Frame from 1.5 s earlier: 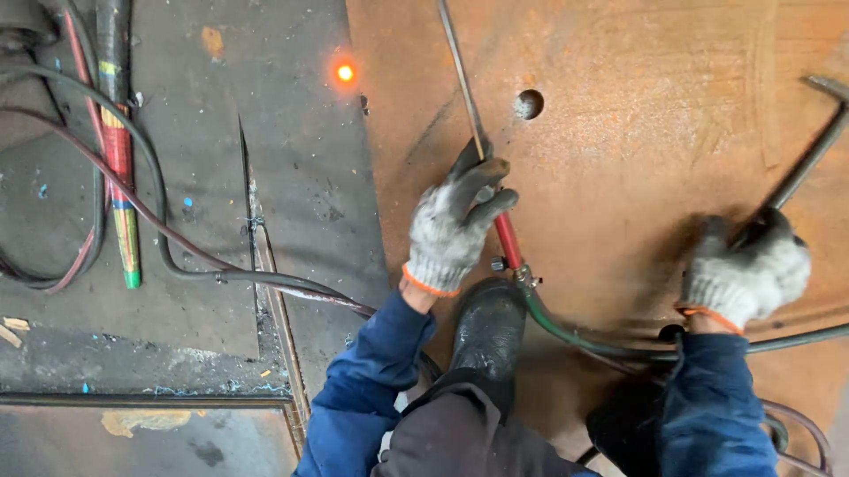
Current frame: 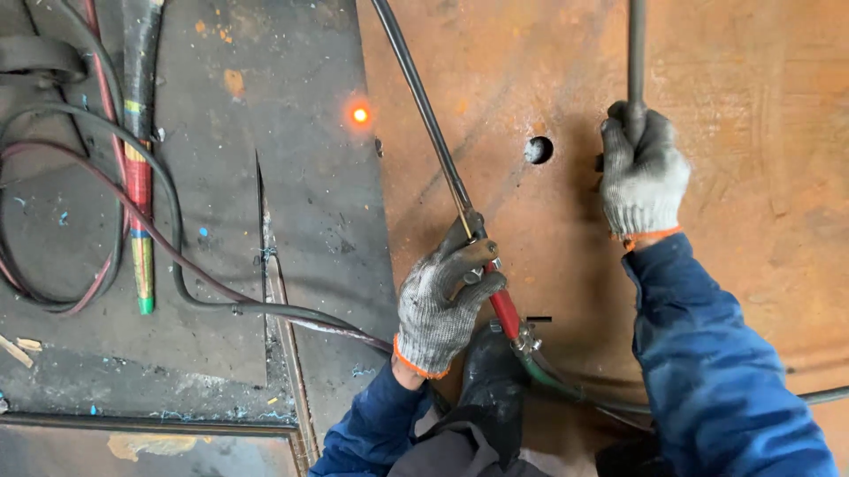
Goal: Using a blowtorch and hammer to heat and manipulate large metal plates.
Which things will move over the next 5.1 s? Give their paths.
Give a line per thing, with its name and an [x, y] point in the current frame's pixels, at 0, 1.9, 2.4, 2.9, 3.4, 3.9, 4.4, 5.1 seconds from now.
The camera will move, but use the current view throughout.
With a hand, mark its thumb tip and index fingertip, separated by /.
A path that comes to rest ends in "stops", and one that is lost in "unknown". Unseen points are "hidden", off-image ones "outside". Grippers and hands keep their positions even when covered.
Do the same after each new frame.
red-handled cutting torch: [464, 212] hidden hidden outside outside outside [785, 286] [804, 311]
steel chipping hammer: [637, 60] [816, 95] [788, 63] outside [830, 176] stops
left hand: [501, 281]/[491, 252] [683, 327]/[648, 311] [829, 116]/[748, 126] [757, 278]/[719, 254] [555, 351]/[517, 321] [527, 407]/[494, 391] [559, 391]/[534, 386] [646, 461]/[605, 431]

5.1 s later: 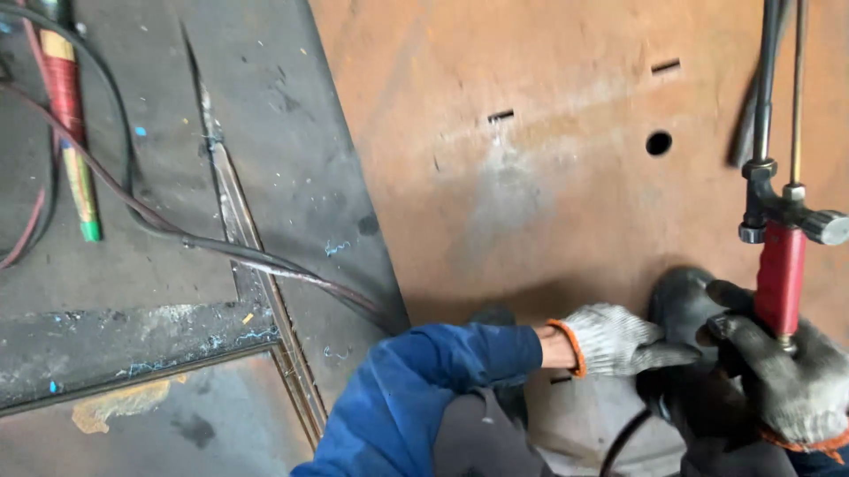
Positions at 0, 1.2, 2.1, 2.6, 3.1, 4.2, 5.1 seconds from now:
red-handled cutting torch: [777, 186] [669, 262] [676, 253] [676, 253] [680, 246] [762, 262] [709, 242]
steel chipping hammer: [752, 95] [752, 95] [752, 95] [752, 95] [752, 95] [737, 114] [848, 252]
left hand: [684, 367]/[639, 367] [642, 400]/[612, 344] [746, 367]/[737, 296] [727, 348]/[705, 310] [724, 325]/[716, 285] [729, 177]/[718, 165] [751, 365]/[738, 274]
right hand: [721, 349]/[718, 334] [670, 382]/[668, 357] [651, 358]/[658, 341] [643, 371]/[653, 346] [655, 358]/[658, 339] [739, 387]/[736, 360] [678, 356]/[681, 340]

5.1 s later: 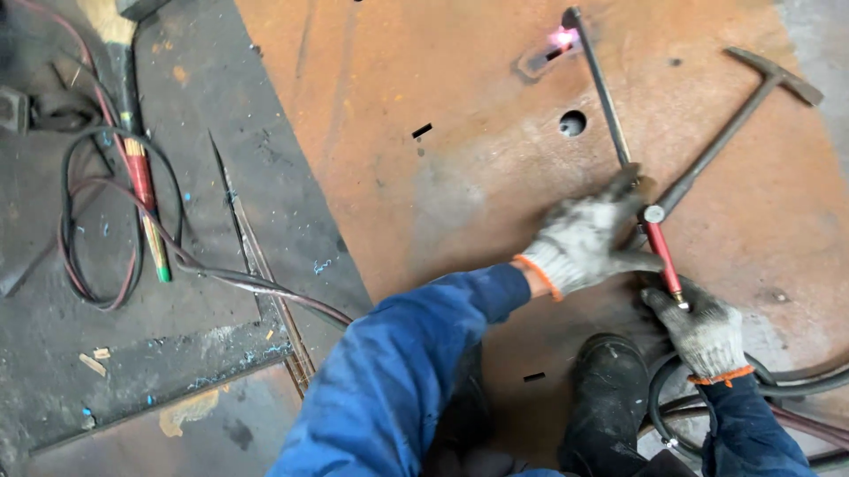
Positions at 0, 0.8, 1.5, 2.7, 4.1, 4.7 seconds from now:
left hand: [660, 270]/[641, 188] [667, 224]/[652, 207] [667, 223]/[654, 206] [667, 226]/[656, 205] [661, 227]/[660, 199] [665, 225]/[654, 210]

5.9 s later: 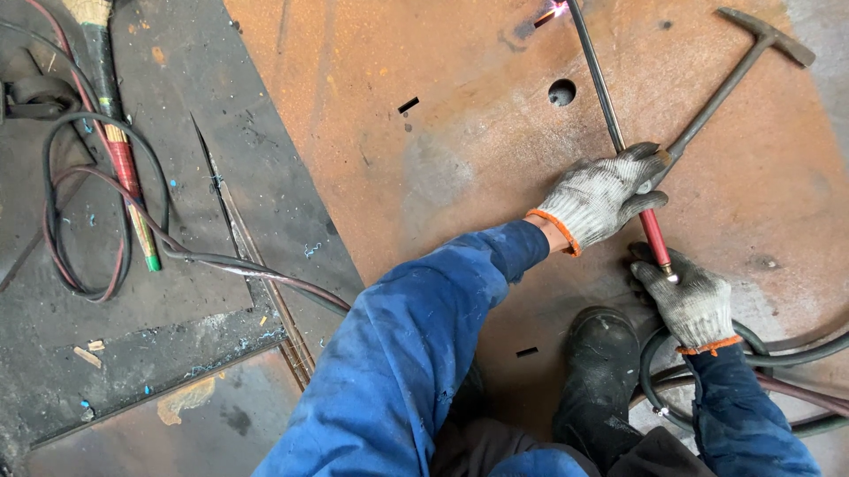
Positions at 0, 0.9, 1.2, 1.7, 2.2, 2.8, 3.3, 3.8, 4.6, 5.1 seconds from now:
left hand: [660, 201]/[664, 162] [661, 200]/[661, 171] [658, 202]/[656, 179] [659, 200]/[653, 181] stops

